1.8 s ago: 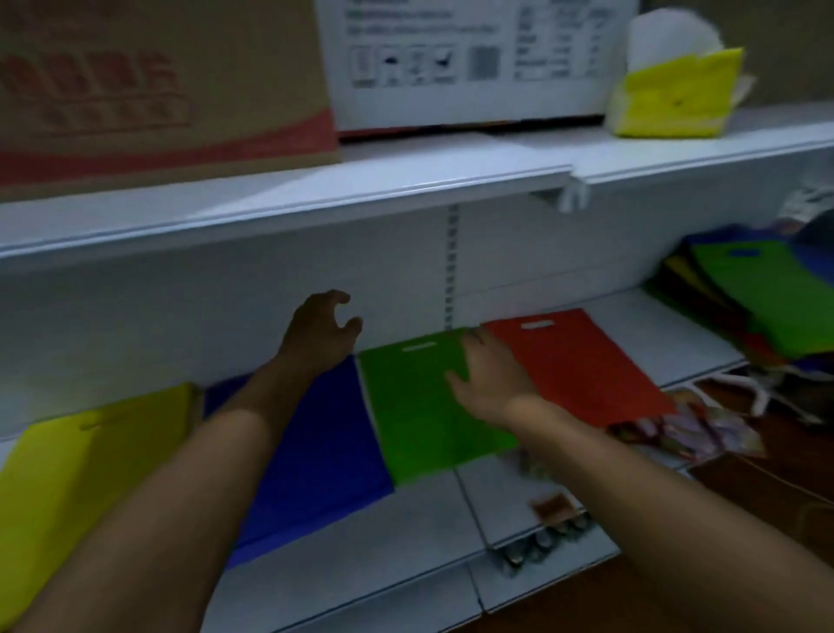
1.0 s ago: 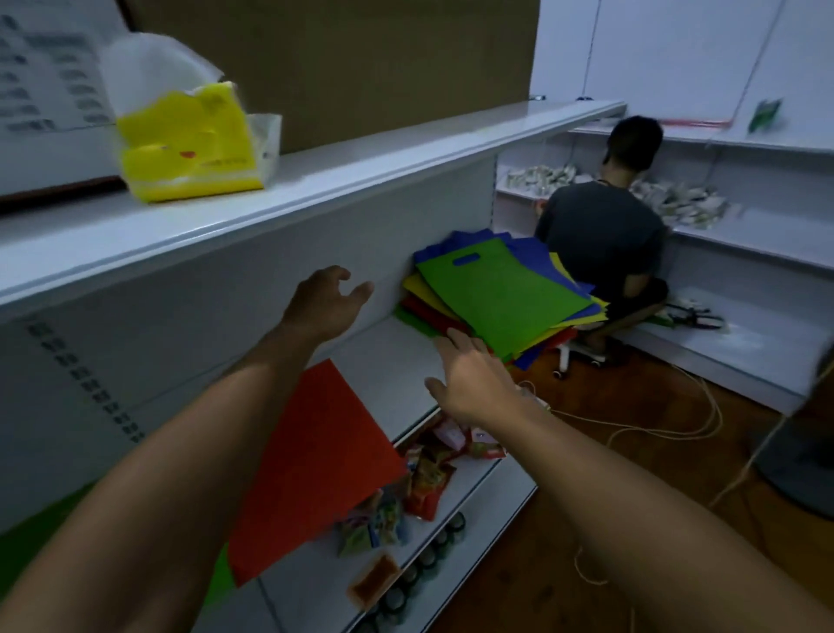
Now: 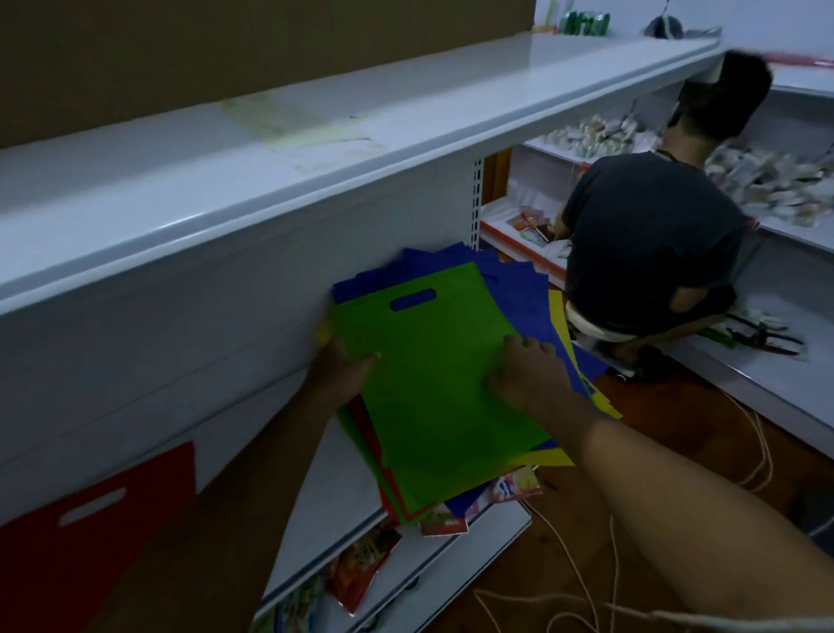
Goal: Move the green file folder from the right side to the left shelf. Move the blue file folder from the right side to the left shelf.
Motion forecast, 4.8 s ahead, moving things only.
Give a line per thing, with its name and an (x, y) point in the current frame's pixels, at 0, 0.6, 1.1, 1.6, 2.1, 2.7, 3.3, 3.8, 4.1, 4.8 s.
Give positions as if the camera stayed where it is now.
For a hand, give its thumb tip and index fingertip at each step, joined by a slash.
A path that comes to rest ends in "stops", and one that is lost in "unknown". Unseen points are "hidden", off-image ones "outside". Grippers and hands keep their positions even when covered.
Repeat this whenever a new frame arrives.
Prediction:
green flat bag folder: (437, 382) (435, 379) (280, 423) outside outside outside outside stops
blue flat bag folders: (519, 300) (519, 300) (519, 300) (519, 300) (519, 300) (519, 300) (519, 300) (519, 300) (519, 300) (454, 363)
left hand: (382, 355)/(368, 337) (365, 330)/(362, 315) (167, 364)/(173, 345) outside outside outside outside (164, 432)/(146, 377) (376, 366)/(344, 326) (413, 318)/(384, 298)
right hand: (489, 371)/(511, 340) (488, 359)/(512, 326) (363, 369)/(359, 306) outside outside outside outside (320, 519)/(351, 432) (464, 467)/(491, 398) (495, 366)/(523, 336)

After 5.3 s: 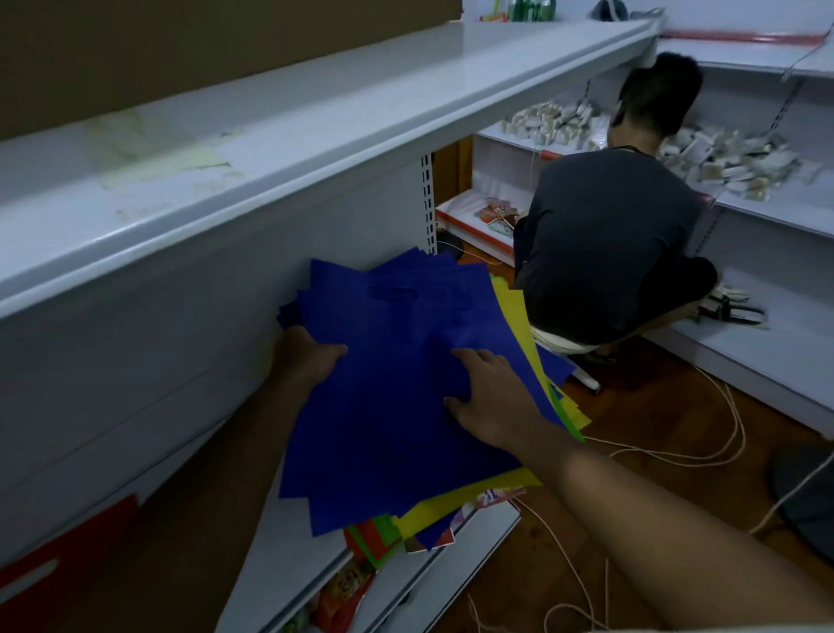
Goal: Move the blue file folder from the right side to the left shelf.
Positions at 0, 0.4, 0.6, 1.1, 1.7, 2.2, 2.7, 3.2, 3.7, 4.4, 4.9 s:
blue flat bag folders: (391, 392) (392, 370) (373, 382) (167, 584) outside hidden hidden outside hidden hidden hidden
left hand: (348, 344)/(326, 339) (338, 331)/(328, 310) (309, 354)/(293, 312) outside outside unknown
right hand: (442, 396)/(453, 341) (446, 372)/(481, 320) (452, 360)/(463, 297) (272, 480)/(253, 438) outside unknown

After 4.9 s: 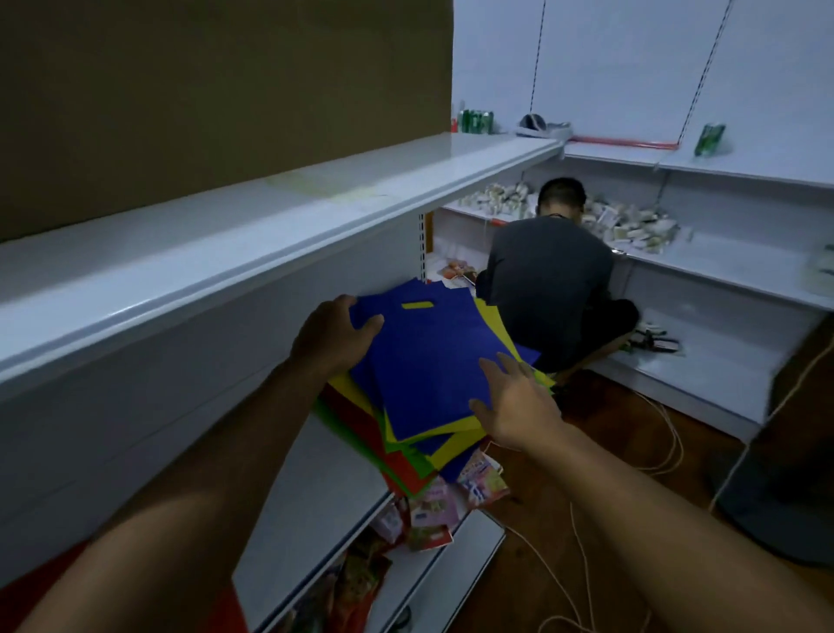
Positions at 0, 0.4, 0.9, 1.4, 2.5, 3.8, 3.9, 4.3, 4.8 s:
blue flat bag folders: (437, 363) (433, 365) (422, 369) (414, 358) (311, 430) hidden hidden hidden outside
left hand: (383, 314)/(353, 298) (394, 344)/(362, 335) (379, 347)/(352, 339) (371, 336)/(372, 320) (221, 391)/(205, 358) unknown
right hand: (469, 397)/(482, 354) (474, 371)/(492, 351) (458, 366)/(475, 344) (466, 366)/(481, 335) (378, 395)/(378, 361) unknown

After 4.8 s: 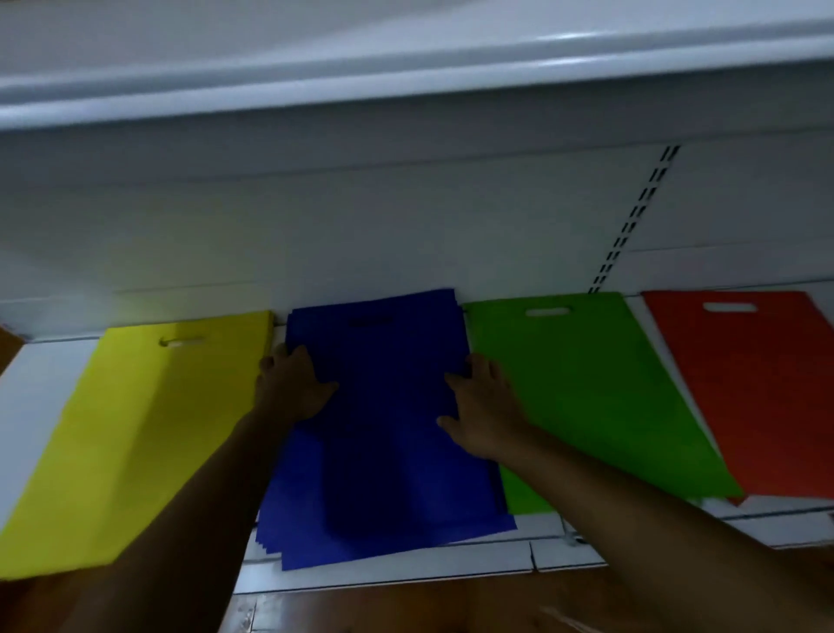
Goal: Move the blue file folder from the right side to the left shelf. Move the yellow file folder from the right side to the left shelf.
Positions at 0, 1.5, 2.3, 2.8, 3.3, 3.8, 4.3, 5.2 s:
yellow flat bag folder: outside outside outside outside outside outside outside (772, 445)
left hand: (338, 381)/(304, 359) outside outside outside outside outside outside (687, 367)/(634, 297)
right hand: (431, 412)/(445, 365) outside outside outside outside outside outside outside

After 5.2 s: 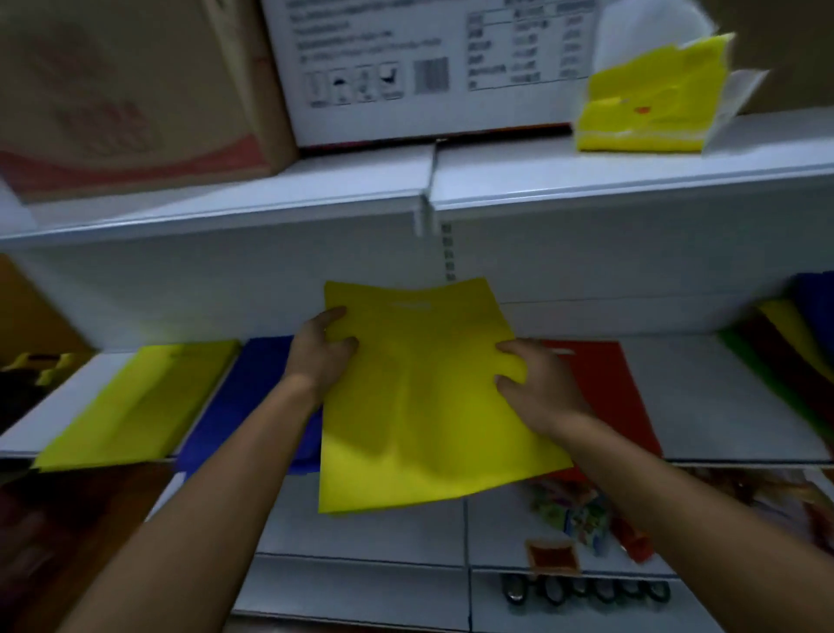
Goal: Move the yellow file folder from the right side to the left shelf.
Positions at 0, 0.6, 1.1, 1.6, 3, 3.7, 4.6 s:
yellow flat bag folder: (424, 395) (127, 450) outside (93, 404) (160, 376) stops
left hand: (352, 338)/(342, 306) (30, 414)/(3, 378) outside (52, 387)/(65, 365) (336, 312)/(352, 296) (823, 344)/(787, 312) outside
right hand: (494, 374)/(496, 342) (215, 395)/(222, 365) (75, 410)/(95, 385) (159, 398)/(170, 383) (362, 451)/(406, 404) (769, 551)/outside outside

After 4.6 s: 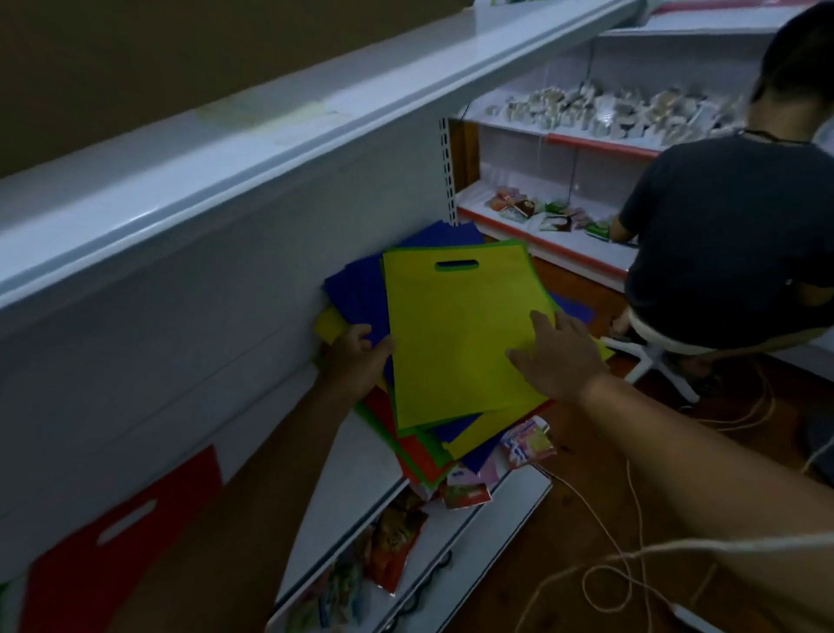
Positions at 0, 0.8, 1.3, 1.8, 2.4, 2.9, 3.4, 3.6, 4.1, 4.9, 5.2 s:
yellow flat bag folder: (463, 333) (431, 351) (276, 461) outside hidden hidden hidden hidden hidden hidden hidden
left hand: (394, 330)/(371, 323) (372, 331)/(377, 316) (171, 401)/(165, 384) outside unknown
right hand: (508, 347)/(533, 307) (491, 352)/(512, 303) (373, 393)/(345, 342) outside outside unknown

